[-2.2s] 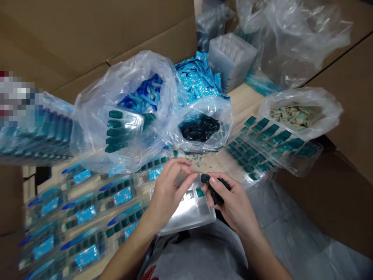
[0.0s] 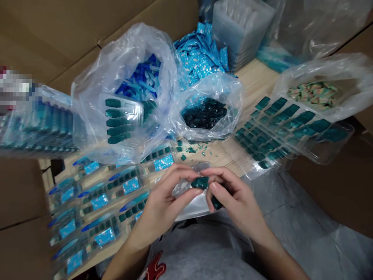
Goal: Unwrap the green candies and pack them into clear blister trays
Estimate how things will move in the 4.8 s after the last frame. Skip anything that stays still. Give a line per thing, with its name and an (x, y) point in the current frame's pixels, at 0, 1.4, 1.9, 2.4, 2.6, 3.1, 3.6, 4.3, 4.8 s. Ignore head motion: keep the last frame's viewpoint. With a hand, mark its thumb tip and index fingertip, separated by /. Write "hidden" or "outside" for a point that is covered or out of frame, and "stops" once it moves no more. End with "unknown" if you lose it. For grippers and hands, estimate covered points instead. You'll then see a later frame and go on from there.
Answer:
handful of dark green candies: (216, 199) (223, 188) (215, 187) (207, 199) (202, 198) (208, 193) (212, 184) (201, 184) (195, 185)
green square candy: (199, 183) (183, 186) (184, 188) hidden hidden hidden hidden hidden hidden
green square candy: hidden hidden hidden hidden hidden (187, 196) (159, 187) (173, 190) (165, 192)
left hand: (199, 189)/(200, 181) (178, 194)/(184, 186) (181, 193)/(187, 178) (199, 194)/(210, 186) (192, 195)/(202, 189) (182, 199)/(185, 193) (154, 192)/(160, 193) (176, 197)/(178, 187) (177, 190)/(183, 180)
right hand: (206, 182)/(200, 176) (216, 170)/(209, 172) (221, 160)/(198, 167) (224, 191)/(199, 158) (203, 190)/(190, 161) (191, 190)/(186, 191) (197, 179)/(193, 178) (201, 178)/(195, 166) (184, 185)/(176, 174)

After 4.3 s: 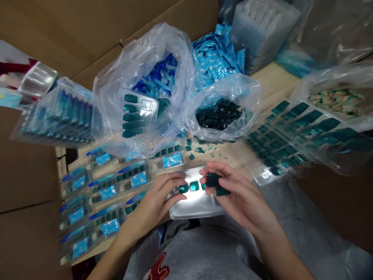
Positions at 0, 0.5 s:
left hand: (186, 196)/(189, 186) (192, 188)/(199, 178)
right hand: (217, 178)/(211, 166) (199, 184)/(192, 172)

